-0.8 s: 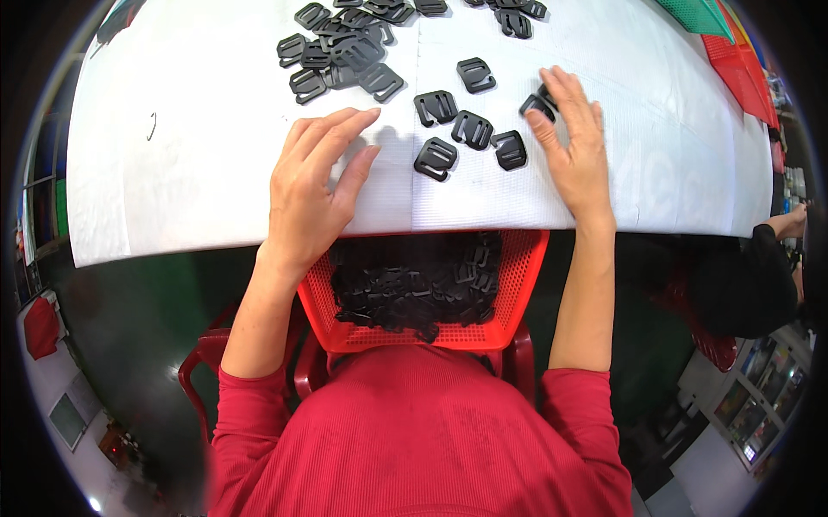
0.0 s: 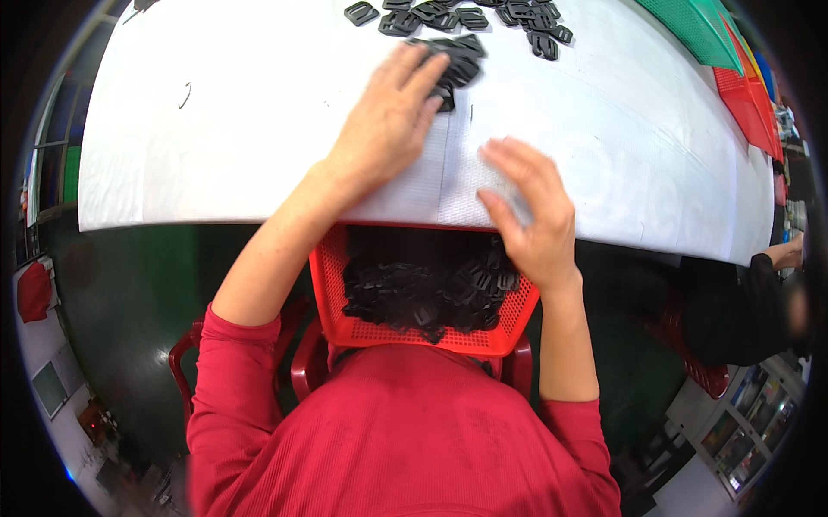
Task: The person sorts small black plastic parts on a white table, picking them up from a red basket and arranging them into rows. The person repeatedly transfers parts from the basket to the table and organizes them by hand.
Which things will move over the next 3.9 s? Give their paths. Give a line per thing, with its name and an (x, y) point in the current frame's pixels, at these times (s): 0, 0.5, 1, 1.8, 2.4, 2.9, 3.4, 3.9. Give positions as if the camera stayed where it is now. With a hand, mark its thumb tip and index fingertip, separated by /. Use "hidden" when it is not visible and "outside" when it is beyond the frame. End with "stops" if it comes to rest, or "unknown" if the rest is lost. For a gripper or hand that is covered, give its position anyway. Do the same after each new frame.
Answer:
black plastic buckle: hidden (445, 140) (427, 193) (427, 193) (427, 193) (427, 193) (427, 193) hidden
black plastic buckle: hidden (468, 155) (481, 177) (481, 177) (481, 177) (481, 177) (481, 177) hidden
black plastic buckle: hidden (447, 104) (451, 104) (427, 120) (427, 120) (427, 120) (433, 116) hidden
black plastic buckle: hidden (493, 100) (492, 100) (465, 142) (465, 142) (465, 142) (465, 142) hidden
black plastic buckle: hidden (469, 77) (469, 77) (453, 86) (452, 85) (452, 85) (452, 85) hidden
black plastic buckle: hidden (544, 135) (544, 135) (544, 135) (544, 135) (544, 135) (519, 145) hidden
black plastic buckle: hidden (555, 85) (555, 85) (555, 85) (555, 85) (555, 85) (514, 79) hidden
black plastic buckle: hidden (524, 61) (524, 61) (523, 60) (511, 64) (511, 64) (491, 57) hidden
left hand: (432, 99)/(442, 55) (437, 161)/(453, 126) (455, 122)/(462, 97) (448, 74)/(447, 63) (419, 51)/(429, 42) (427, 64)/(428, 51) (450, 235)/(468, 92) (425, 312)/(458, 199)
right hand: (480, 193)/(487, 155) (473, 174)/(481, 148) (496, 118)/(502, 93) (516, 76)/(526, 60) (567, 139)/(575, 120) (547, 137)/(571, 112) (480, 99)/(498, 45) (452, 255)/(439, 211)

